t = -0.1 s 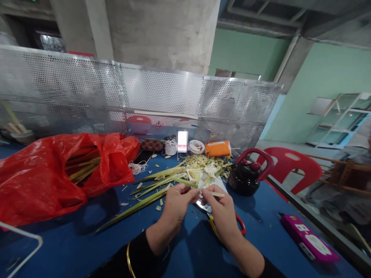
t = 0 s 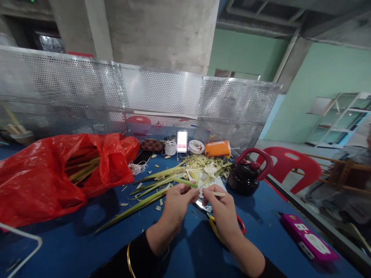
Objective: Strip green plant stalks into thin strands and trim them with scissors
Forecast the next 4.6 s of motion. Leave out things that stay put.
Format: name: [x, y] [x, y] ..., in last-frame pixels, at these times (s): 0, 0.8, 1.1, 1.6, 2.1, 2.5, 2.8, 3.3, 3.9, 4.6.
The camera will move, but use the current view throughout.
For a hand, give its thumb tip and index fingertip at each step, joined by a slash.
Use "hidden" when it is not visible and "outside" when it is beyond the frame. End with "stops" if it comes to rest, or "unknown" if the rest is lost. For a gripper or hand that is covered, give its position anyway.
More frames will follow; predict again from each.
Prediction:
knotted green leaf strips: [199, 189] [197, 189] [195, 189] [200, 194] [202, 199] [204, 201] [201, 197] [203, 201] [201, 202] [204, 208]
left hand: [203, 189]/[198, 184] [199, 187]/[197, 186] [196, 188]/[196, 186] [204, 191]/[201, 191] [206, 195]/[205, 202] [207, 200]/[208, 206] [206, 197]/[204, 201] [206, 203]/[202, 211] [205, 194]/[206, 207] [208, 210]/[201, 223]
right hand: [204, 188]/[206, 201] [199, 191]/[200, 197] [199, 192]/[201, 200] [205, 185]/[204, 192] [202, 188]/[207, 197] [205, 186]/[210, 197] [202, 187]/[203, 193] [204, 188]/[206, 197] [213, 181]/[212, 177] [201, 195]/[205, 200]

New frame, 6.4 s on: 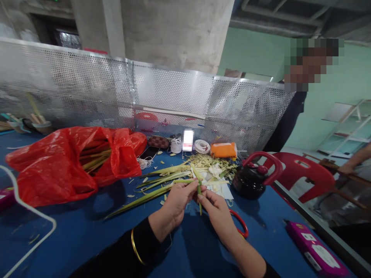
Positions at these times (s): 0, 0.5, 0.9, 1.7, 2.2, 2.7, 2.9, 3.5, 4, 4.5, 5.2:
knotted green leaf strips: [198, 186] [198, 187] [199, 186] [201, 188] [207, 200] [201, 183] [204, 187] [197, 182] [207, 203] [204, 196] [206, 197]
left hand: [203, 182]/[202, 183] [204, 186]/[200, 183] [202, 184]/[200, 182] [205, 190]/[204, 189] [211, 203]/[207, 212] [205, 182]/[206, 182] [207, 186]/[207, 187] [201, 179]/[201, 184] [213, 212]/[205, 224] [206, 184]/[208, 199] [211, 199]/[205, 207]
right hand: [198, 194]/[201, 204] [198, 197]/[202, 207] [210, 185]/[208, 194] [215, 183]/[209, 191] [208, 188]/[213, 198] [203, 191]/[201, 194] [199, 194]/[195, 192] [214, 185]/[211, 193] [207, 196]/[210, 201] [223, 177]/[222, 178] [208, 188]/[210, 196]

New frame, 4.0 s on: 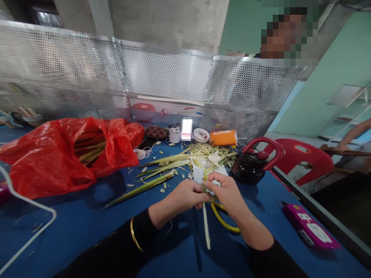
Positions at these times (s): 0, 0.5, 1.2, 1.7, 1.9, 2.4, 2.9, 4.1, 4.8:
knotted green leaf strips: [205, 190] [201, 183] [204, 184] [195, 177] [195, 176] [195, 181] [200, 178] [201, 187] [197, 177]
left hand: [211, 198]/[203, 209] [204, 172]/[205, 186] [209, 186]/[203, 193] [200, 170]/[201, 175] [198, 170]/[196, 176] [198, 176]/[198, 178] [200, 172]/[201, 178] [206, 189]/[206, 190] [202, 179]/[199, 177]
right hand: [204, 183]/[208, 188] [221, 164]/[220, 165] [205, 176]/[208, 183] [207, 171]/[200, 172] [199, 179]/[196, 179] [201, 181]/[201, 185] [206, 180]/[205, 186] [204, 181]/[203, 184] [201, 185]/[207, 195]

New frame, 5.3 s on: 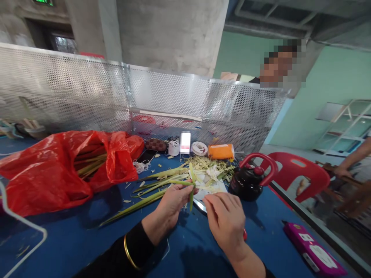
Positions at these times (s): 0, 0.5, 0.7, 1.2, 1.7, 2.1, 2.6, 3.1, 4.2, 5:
knotted green leaf strips: [193, 185] [198, 190] [198, 192] [194, 188] [191, 187] [205, 202] [198, 196] [194, 192] [198, 201] [196, 197]
left hand: [193, 187]/[194, 185] [202, 194]/[200, 192] [201, 195]/[199, 193] [197, 188]/[195, 185] [196, 188]/[193, 187] [211, 207]/[207, 206] [199, 187]/[201, 196] [200, 194]/[198, 194] [201, 203]/[201, 204] [202, 192]/[200, 196]
right hand: [207, 198]/[204, 198] [197, 201]/[197, 210] [197, 202]/[197, 212] [207, 188]/[206, 198] [203, 198]/[202, 210] [206, 192]/[208, 199] [216, 182]/[211, 187] [197, 205]/[205, 217] [204, 202]/[202, 208] [198, 209]/[190, 206]

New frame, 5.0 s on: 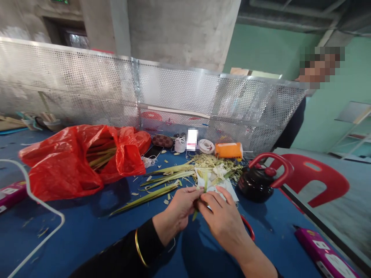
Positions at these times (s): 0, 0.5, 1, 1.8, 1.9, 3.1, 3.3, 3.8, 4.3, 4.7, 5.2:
knotted green leaf strips: [203, 194] [205, 193] [209, 197] [209, 194] [210, 193] [208, 191] [209, 193] [208, 195] [209, 195] stops
left hand: [209, 189]/[206, 194] [209, 191]/[208, 192] [214, 196]/[211, 193] [213, 200]/[211, 195] [214, 201]/[212, 199] [210, 195]/[203, 189] [211, 198]/[205, 192] [210, 199]/[204, 192] [210, 197]/[204, 192] [212, 199]/[206, 195] [214, 200]/[208, 196]
right hand: [205, 206]/[196, 202] [207, 201]/[202, 202] [212, 194]/[215, 202] [215, 192]/[212, 196] [216, 192]/[216, 198] [220, 189]/[217, 192] [217, 188]/[216, 191] [215, 194]/[217, 199] [216, 199]/[219, 204] [217, 201]/[219, 205] [218, 202]/[219, 206]

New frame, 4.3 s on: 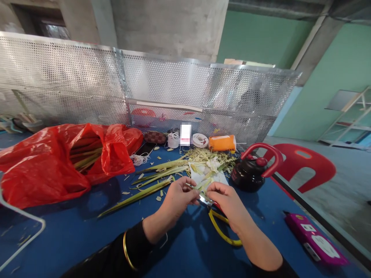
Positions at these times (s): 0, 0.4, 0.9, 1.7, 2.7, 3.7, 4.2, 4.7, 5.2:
knotted green leaf strips: [200, 190] [201, 191] [203, 191] [203, 188] [201, 188] [210, 208] [205, 199] [201, 196] [197, 185]
left hand: [202, 192]/[196, 187] [203, 194]/[197, 190] [205, 195]/[199, 190] [204, 189]/[200, 190] [203, 192]/[201, 189] [218, 211]/[209, 222] [212, 197]/[209, 204] [207, 193]/[207, 200] [203, 187]/[205, 188]
right hand: [207, 193]/[210, 198] [208, 195]/[210, 199] [209, 196]/[210, 199] [207, 184]/[208, 190] [208, 186]/[211, 190] [204, 189]/[205, 195] [210, 179]/[209, 183] [211, 182]/[213, 181] [194, 193]/[192, 198]

